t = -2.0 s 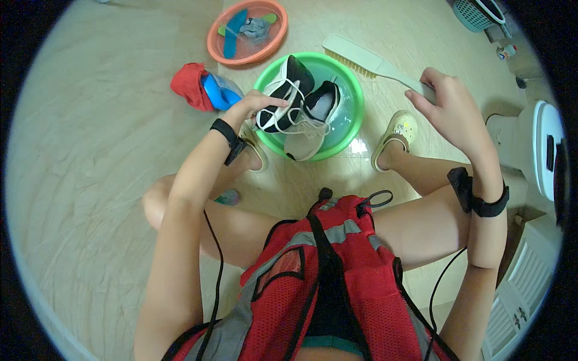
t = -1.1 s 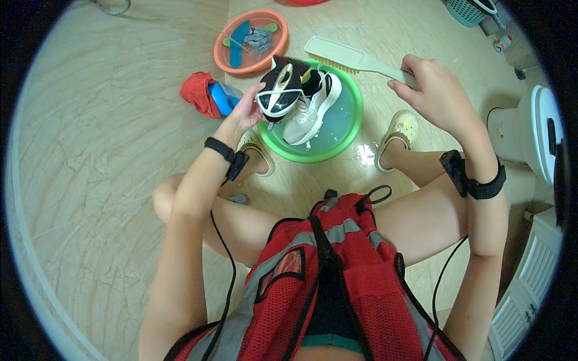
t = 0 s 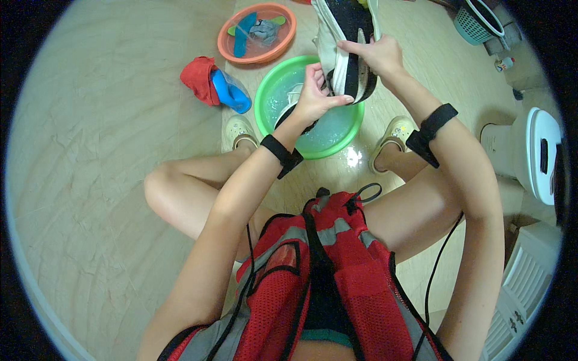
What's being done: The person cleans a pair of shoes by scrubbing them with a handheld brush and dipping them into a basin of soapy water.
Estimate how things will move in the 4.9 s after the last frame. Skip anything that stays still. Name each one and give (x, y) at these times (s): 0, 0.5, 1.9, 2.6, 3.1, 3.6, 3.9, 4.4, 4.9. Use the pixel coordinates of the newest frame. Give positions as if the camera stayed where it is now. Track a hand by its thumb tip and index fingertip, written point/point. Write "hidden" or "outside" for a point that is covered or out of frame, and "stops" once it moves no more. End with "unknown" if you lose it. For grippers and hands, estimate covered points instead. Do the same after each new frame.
white, black and yellow sneaker: (347, 47) (367, 42) (375, 45) (362, 70) (352, 82) (352, 84) (392, 78) (394, 95) (393, 88)
white, black and yellow sneaker: (293, 106) (309, 96) (304, 71) (304, 71) (304, 71) (304, 71) (302, 96) (300, 91) (309, 105)
long-handled brush with yellow bristles: (371, 11) (366, 11) hidden (384, 44) (371, 65) (367, 60) (406, 51) (405, 68) (326, 88)
left hand: (350, 101)/(327, 64) (301, 118)/(286, 91) (335, 43)/(342, 46) (355, 73)/(356, 68) (350, 110)/(350, 107) (345, 108)/(344, 101) (292, 118)/(282, 99) (292, 127)/(291, 112) (305, 147)/(287, 125)
right hand: (342, 46)/(369, 56) (366, 48)/(385, 42) (397, 43)/(379, 43) (379, 73)/(384, 76) (363, 92)/(368, 100) (367, 90)/(373, 94) (405, 81)/(413, 83) (403, 89)/(411, 95) (343, 94)/(361, 95)

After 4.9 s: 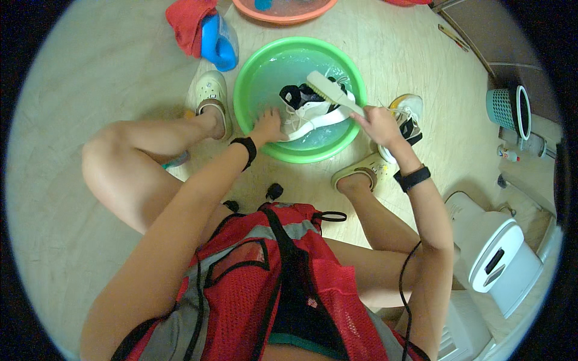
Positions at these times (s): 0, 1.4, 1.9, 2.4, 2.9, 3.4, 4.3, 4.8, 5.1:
white, black and yellow sneaker: (312, 111) (272, 102) (279, 98) (281, 91) (286, 75) (286, 74) (290, 107) (295, 89) (276, 103)
long-handled brush with yellow bristles: (338, 96) (314, 117) (293, 115) (302, 99) (311, 100) (314, 113) hidden hidden hidden
left hand: (282, 137)/(273, 106) (263, 103)/(258, 94) (285, 107)/(271, 101) (283, 82)/(270, 76) (302, 110)/(294, 112) (293, 99)/(281, 82) unknown
right hand: (354, 114)/(370, 121) (319, 130)/(327, 129) (294, 124)/(303, 123) (304, 118)/(309, 119) (305, 106)/(312, 113) (314, 110)/(317, 118) (289, 119)/(296, 121) (296, 113)/(304, 118) (280, 121)/(287, 121)

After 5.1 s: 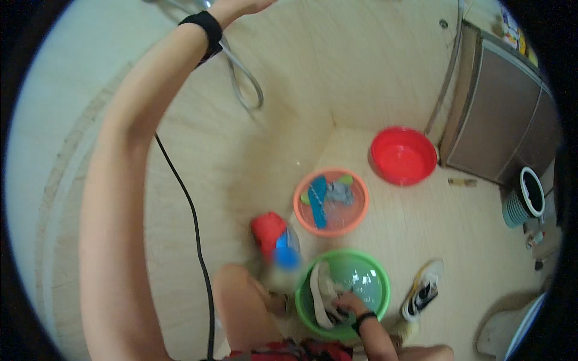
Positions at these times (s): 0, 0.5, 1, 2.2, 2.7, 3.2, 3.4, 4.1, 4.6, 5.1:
white, black and yellow sneaker: (327, 294) (335, 294) (356, 294) (362, 290) (357, 293) (357, 299) (353, 293) (349, 304) (340, 317) (340, 316)
long-handled brush with yellow bristles: hidden hidden hidden (415, 315) (404, 315) (402, 319) (402, 315) (361, 273) (343, 289) (347, 281)
left hand: (269, 4)/outside (315, 290)/(312, 286) (343, 311)/(336, 297) (352, 306)/(343, 290) (351, 304)/(348, 294) (357, 297)/(356, 302) (351, 291)/(358, 300) (341, 299)/(355, 308) (337, 303)/(349, 310) (331, 324)/(343, 304)
right hand: (332, 303)/(337, 303) (336, 303)/(345, 300) (360, 306)/(368, 306) (415, 341)/(420, 348) (404, 342)/(409, 347) (402, 342)/(408, 345) (402, 339)/(409, 342) (365, 301)/(374, 299) (356, 312)/(361, 312) (356, 308)/(363, 308)

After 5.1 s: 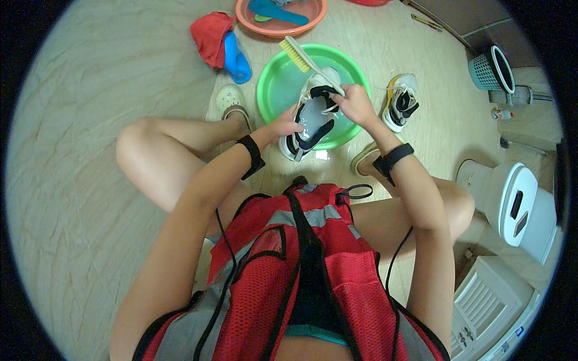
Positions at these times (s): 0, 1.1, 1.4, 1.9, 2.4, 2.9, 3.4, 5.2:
white, black and yellow sneaker: (311, 116) (321, 95) (320, 83) (300, 60) (319, 39) outside outside (322, 32)
long-handled brush with yellow bristles: (312, 65) (298, 72) (311, 72) (402, 33) (374, 24) (314, 34) outside (363, 24)
left hand: (302, 130)/(308, 107) (299, 73)/(324, 79) (300, 71)/(322, 69) (283, 44)/(313, 38) (304, 21)/(319, 19) outside outside outside
right hand: (332, 97)/(338, 99) (320, 103)/(327, 103) (329, 101)/(333, 101) (401, 66)/(396, 81) (389, 72)/(395, 82) (342, 69)/(360, 80) (349, 29)/(370, 40) (363, 62)/(376, 76)

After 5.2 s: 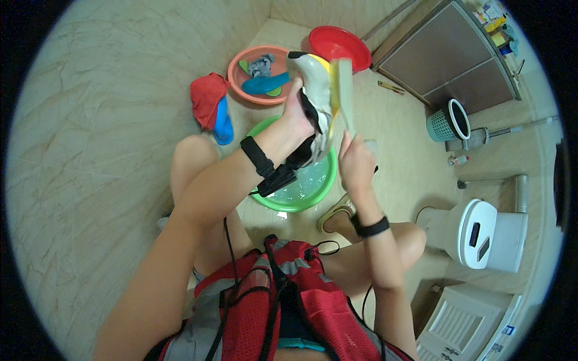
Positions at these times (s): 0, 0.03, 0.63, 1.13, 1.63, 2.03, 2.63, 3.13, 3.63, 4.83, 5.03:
white, black and yellow sneaker: (312, 106) (314, 105) (318, 106) (302, 139) (277, 157) (284, 156) (286, 154) (290, 160) (286, 153) (298, 168) (298, 173)
long-handled brush with yellow bristles: (345, 101) (343, 91) (333, 124) (368, 145) (316, 179) (309, 164) (310, 152) (320, 167) (323, 182) (318, 146) (318, 150)
left hand: (295, 71)/(318, 68) (294, 71)/(318, 66) (302, 78)/(324, 78) (328, 149)/(323, 134) (294, 189)/(293, 161) (302, 188)/(306, 158) (298, 197)/(293, 173) (294, 207)/(306, 172) (293, 196)/(305, 162) (295, 215)/(310, 180) (294, 225)/(310, 190)
right hand: (340, 135)/(349, 146) (342, 125)/(351, 137) (335, 160)/(345, 171) (389, 175)/(396, 191) (338, 199)/(351, 211) (329, 190)/(341, 204) (331, 180)/(343, 194) (341, 197)/(351, 212) (344, 212)/(354, 226) (335, 176)/(346, 189) (335, 179)/(347, 193)

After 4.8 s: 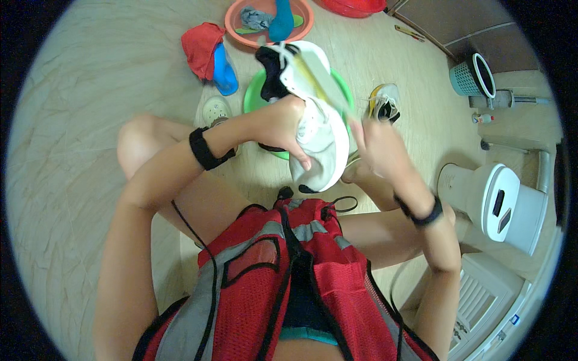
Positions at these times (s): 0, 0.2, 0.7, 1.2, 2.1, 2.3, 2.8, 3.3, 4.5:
white, black and yellow sneaker: (306, 113) (306, 119) (304, 123) (288, 112) (279, 110) (280, 111) (294, 104) (296, 110) (299, 125)
long-handled brush with yellow bristles: (329, 86) (329, 91) (344, 83) (401, 89) (423, 90) (423, 89) (359, 110) (319, 103) (308, 122)
left hand: (305, 168)/(321, 126) (304, 180)/(322, 138) (290, 174)/(296, 145) (281, 142)/(280, 125) (285, 128)/(288, 117) (288, 125)/(290, 118) (293, 121)/(296, 115) (277, 133)/(281, 100) (275, 138)/(279, 114)
right hand: (351, 122)/(365, 137) (352, 125)/(366, 142) (363, 106)/(378, 121) (416, 122)/(412, 144) (434, 125)/(435, 150) (432, 125)/(434, 151) (378, 127)/(382, 127) (338, 99)/(335, 97) (322, 125)/(325, 122)

